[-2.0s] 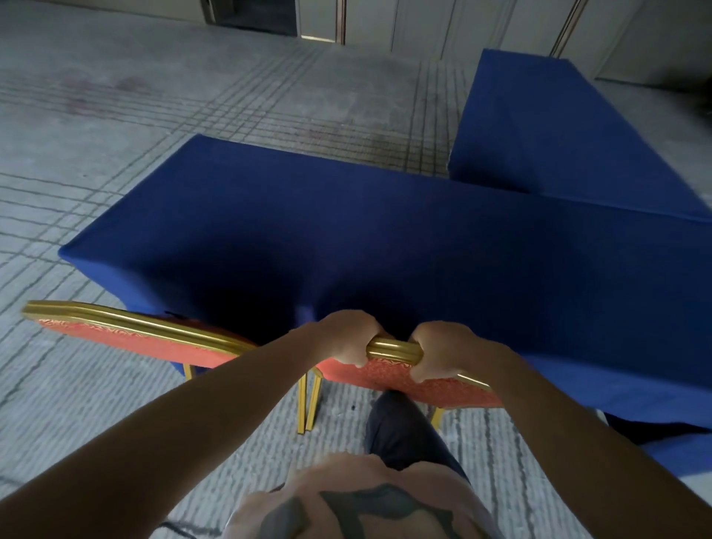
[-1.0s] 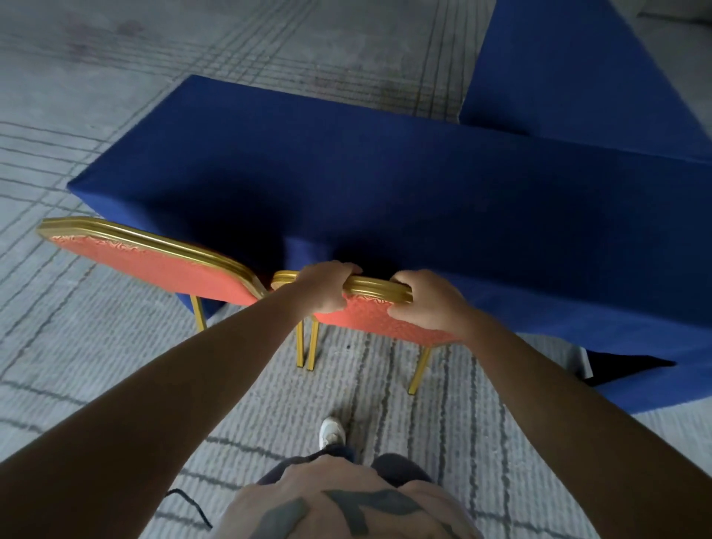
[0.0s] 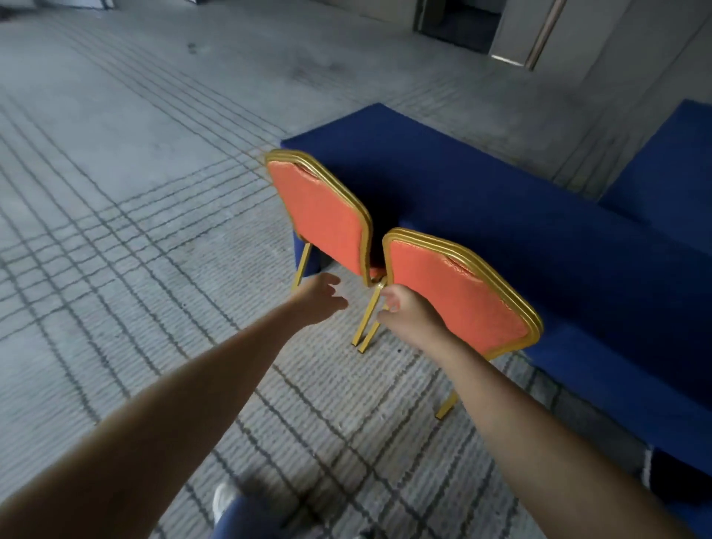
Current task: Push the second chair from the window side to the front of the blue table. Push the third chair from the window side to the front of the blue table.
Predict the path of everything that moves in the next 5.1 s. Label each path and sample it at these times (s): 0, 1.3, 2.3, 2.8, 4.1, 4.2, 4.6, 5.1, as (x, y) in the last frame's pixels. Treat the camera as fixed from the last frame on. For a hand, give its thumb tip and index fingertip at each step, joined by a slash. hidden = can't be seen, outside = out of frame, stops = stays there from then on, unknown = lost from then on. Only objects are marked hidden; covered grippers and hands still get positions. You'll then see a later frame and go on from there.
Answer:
left hand: (346, 301)/(335, 280) outside outside outside outside outside outside outside
right hand: (377, 310)/(379, 288) outside outside outside outside outside outside outside

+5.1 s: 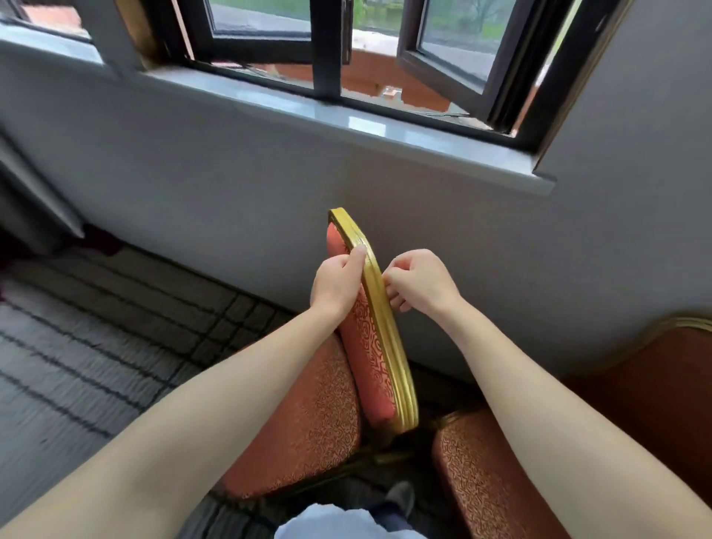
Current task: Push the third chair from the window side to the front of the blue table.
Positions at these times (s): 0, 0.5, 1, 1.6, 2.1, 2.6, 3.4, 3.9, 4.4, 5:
orange banquet chair with gold frame: (358, 350) (287, 367) (251, 365) (201, 373) (6, 403) outside outside outside outside hidden
left hand: (363, 246)/(356, 279) (221, 253)/(222, 284) (175, 309)/(150, 326) (21, 331)/outside outside outside unknown
right hand: (392, 276)/(382, 288) (248, 246)/(245, 256) (159, 284)/(139, 259) (19, 293)/outside outside outside unknown

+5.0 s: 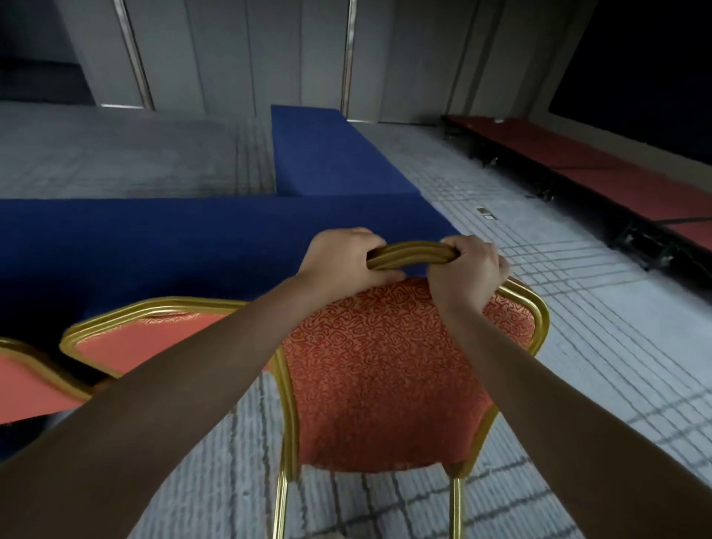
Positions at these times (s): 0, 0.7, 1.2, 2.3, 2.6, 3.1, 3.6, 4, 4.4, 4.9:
orange banquet chair with gold frame: (384, 383) (406, 252) (423, 271) (481, 359) (477, 352) (449, 299) (439, 288) (415, 281) (403, 288) (400, 283)
left hand: (407, 274)/(380, 268) (398, 204)/(379, 206) (415, 233)/(401, 228) (475, 361)/(459, 349) (469, 350)/(453, 337) (434, 278)/(428, 269) (427, 271)/(421, 264) (400, 268)/(398, 261) (395, 280)/(391, 274) (389, 277)/(392, 271)
right hand: (446, 260)/(435, 245) (412, 195)/(407, 194) (422, 224)/(426, 223) (492, 350)/(495, 344) (485, 341)/(489, 333) (449, 267)/(447, 266) (441, 258)/(443, 255) (416, 258)/(420, 256) (409, 272)/(412, 270) (408, 271)/(414, 268)

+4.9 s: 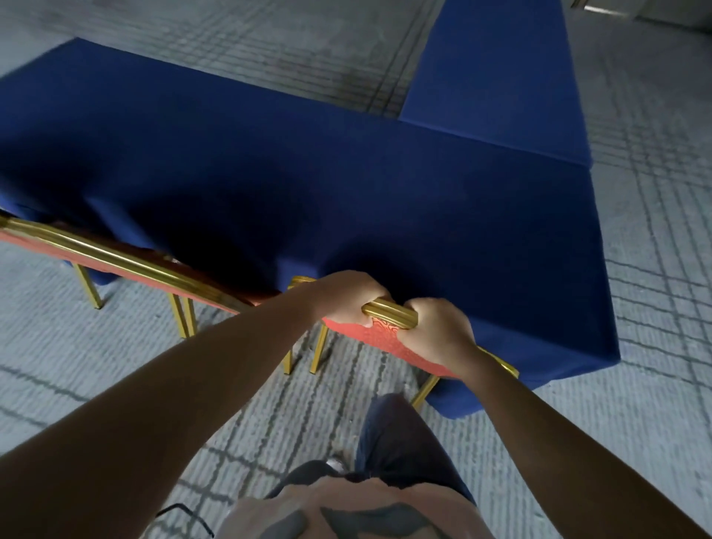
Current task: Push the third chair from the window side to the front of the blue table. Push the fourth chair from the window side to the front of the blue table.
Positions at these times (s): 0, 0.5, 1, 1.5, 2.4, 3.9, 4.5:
orange banquet chair with gold frame: (387, 337) (395, 366) (404, 386) (413, 396) (413, 396) hidden hidden
left hand: (371, 321)/(385, 312) (390, 345)/(401, 331) (389, 369)/(397, 334) (410, 421)/(399, 345) outside unknown
right hand: (403, 329)/(413, 331) (419, 360)/(437, 363) (422, 375)/(433, 371) (449, 423)/(444, 373) outside unknown

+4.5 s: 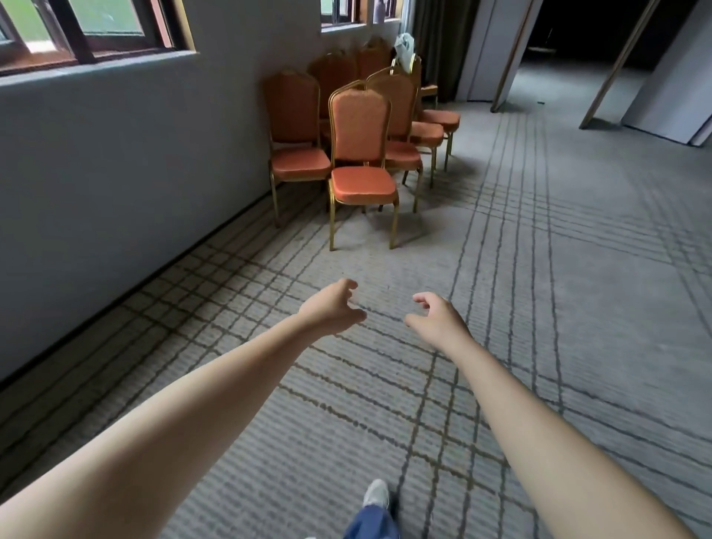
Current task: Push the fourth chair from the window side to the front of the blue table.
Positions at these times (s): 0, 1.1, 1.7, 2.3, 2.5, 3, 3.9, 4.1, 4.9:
orange banquet chair with gold frame: (359, 153) (359, 153) (359, 153) (359, 153) (360, 153) (359, 154) (355, 149) (357, 152) (361, 172)
left hand: (366, 312)/(356, 282) (398, 128)/(391, 123) (390, 92)/(381, 90) (372, 81)/(362, 82) (370, 84)/(361, 86) (373, 80)/(367, 86) (378, 67)/(381, 72) (384, 67)/(384, 73) (386, 75)/(391, 81)
right hand: (404, 314)/(412, 296) (415, 125)/(416, 122) (399, 85)/(396, 83) (369, 75)/(365, 73) (363, 77)/(358, 78) (363, 76)/(364, 79) (371, 66)/(366, 68) (378, 67)/(372, 65) (376, 76)/(372, 72)

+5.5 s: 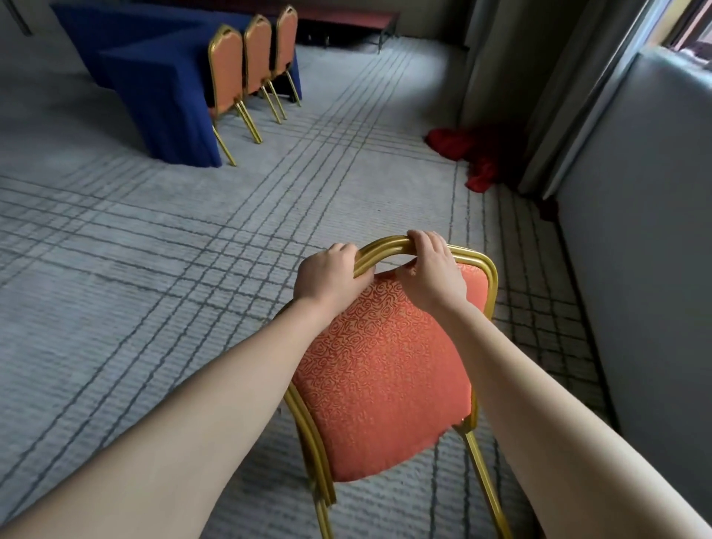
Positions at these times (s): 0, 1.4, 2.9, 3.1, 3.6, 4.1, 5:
orange banquet chair with gold frame: (384, 378) (382, 380) (365, 195) (359, 171) (358, 116) (364, 79) (364, 47)
left hand: (373, 263)/(351, 264) (384, 285)/(369, 296) (362, 59)/(351, 64) (359, 43)/(349, 49) (353, 10)/(347, 12) outside outside
right hand: (403, 267)/(412, 229) (423, 271)/(432, 272) (388, 64)/(394, 65) (380, 47)/(385, 48) (369, 10)/(372, 11) outside outside

